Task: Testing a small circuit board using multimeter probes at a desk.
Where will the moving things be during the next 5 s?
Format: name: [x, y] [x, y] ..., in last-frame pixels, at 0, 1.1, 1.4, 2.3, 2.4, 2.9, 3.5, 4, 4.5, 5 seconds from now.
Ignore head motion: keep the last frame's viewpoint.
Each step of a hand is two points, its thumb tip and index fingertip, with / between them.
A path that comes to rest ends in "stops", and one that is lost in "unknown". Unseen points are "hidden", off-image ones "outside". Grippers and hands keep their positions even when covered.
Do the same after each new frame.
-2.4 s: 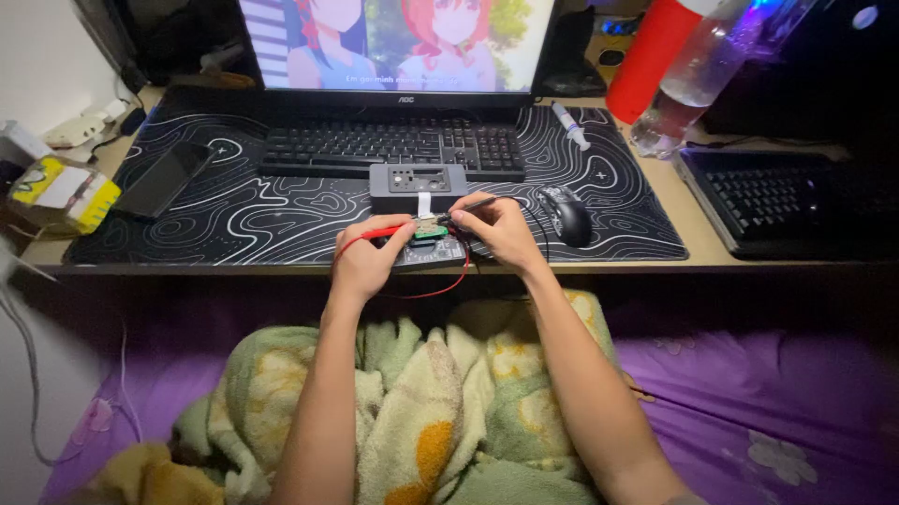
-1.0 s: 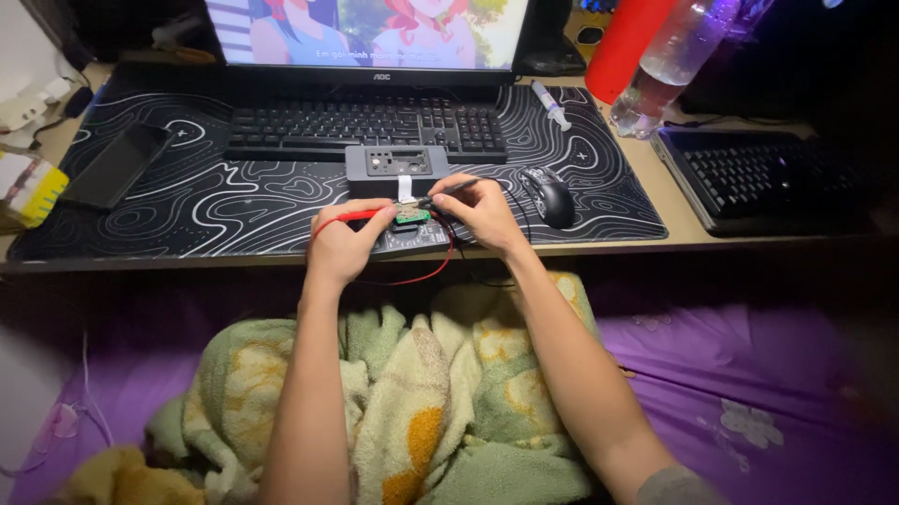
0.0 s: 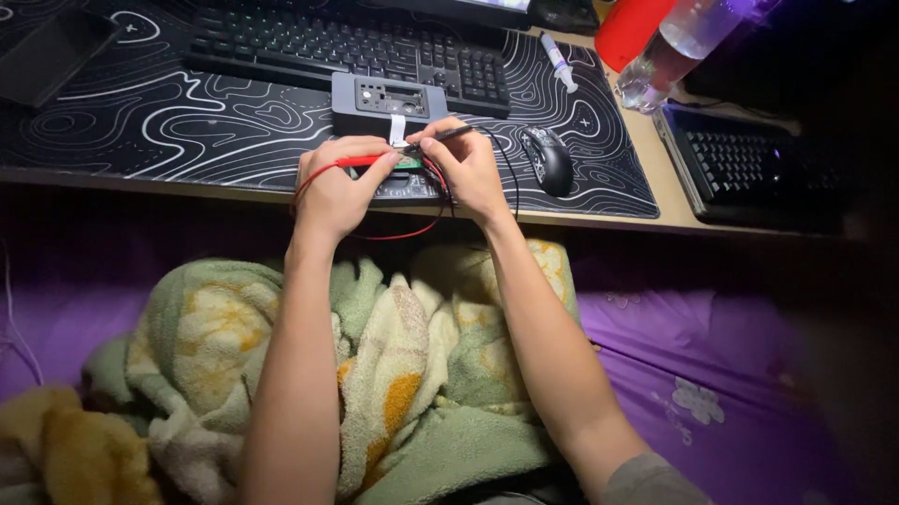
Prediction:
right hand: [418, 140]/[418, 138] [426, 142]/[427, 139] [422, 143]/[422, 137] [432, 142]/[432, 138] [438, 138]/[436, 136] [435, 140]/[434, 138] [440, 140]/[436, 139] [434, 141]/[430, 138] [432, 139]/[430, 138] [431, 133]/[426, 132]

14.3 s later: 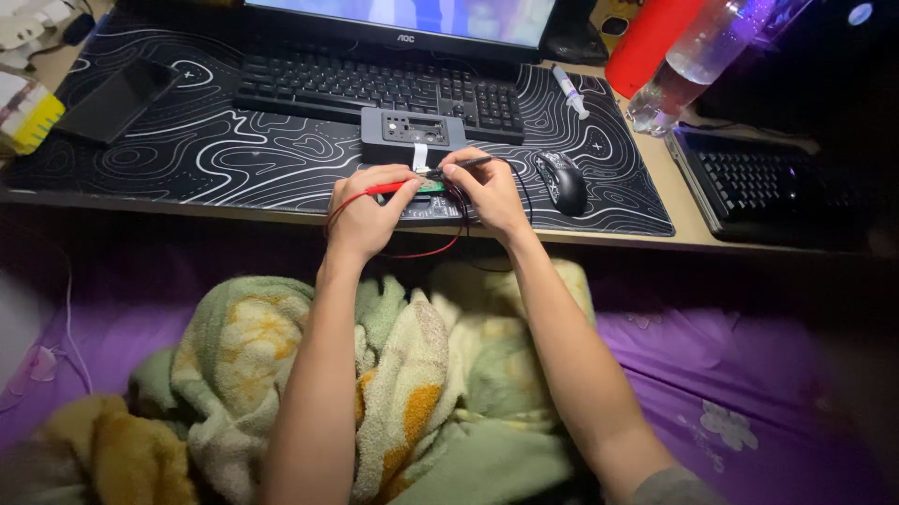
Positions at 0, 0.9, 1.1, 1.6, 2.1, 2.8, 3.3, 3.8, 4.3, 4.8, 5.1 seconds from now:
black multimeter probe: [466, 164] [464, 165] [465, 164] [490, 148] [479, 146] [472, 145] [467, 139] [476, 136] stops
right hand: [443, 168]/[440, 164] [440, 170]/[439, 166] [443, 166]/[440, 162] [476, 145]/[473, 150] [469, 140]/[464, 150] [459, 146]/[455, 153] [451, 146]/[448, 151] [462, 137]/[459, 143] [464, 145]/[460, 151] stops

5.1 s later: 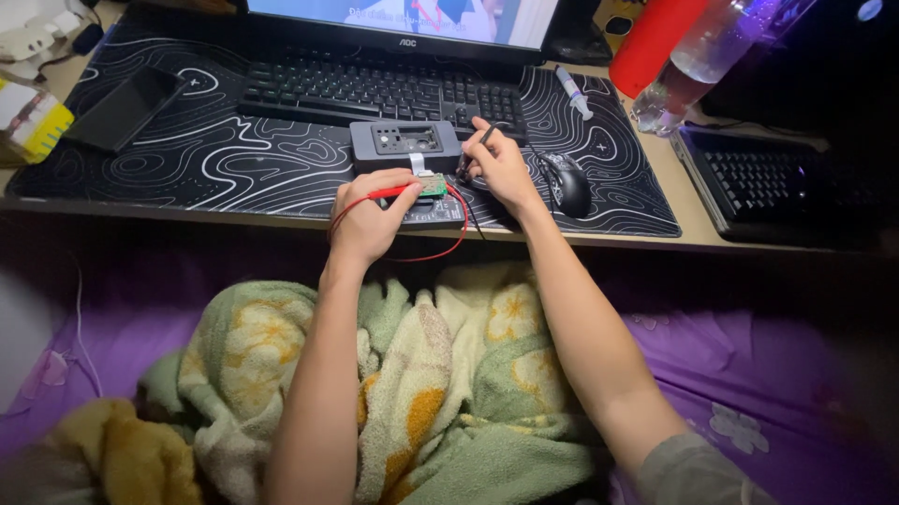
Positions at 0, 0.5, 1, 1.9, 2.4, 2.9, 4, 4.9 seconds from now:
black multimeter probe: [480, 143] [481, 148] [481, 147] [476, 156] stops
right hand: [465, 145]/[462, 153] [463, 148]/[460, 155] [462, 148]/[461, 150] [444, 158]/[451, 161] [440, 165]/[444, 162] stops

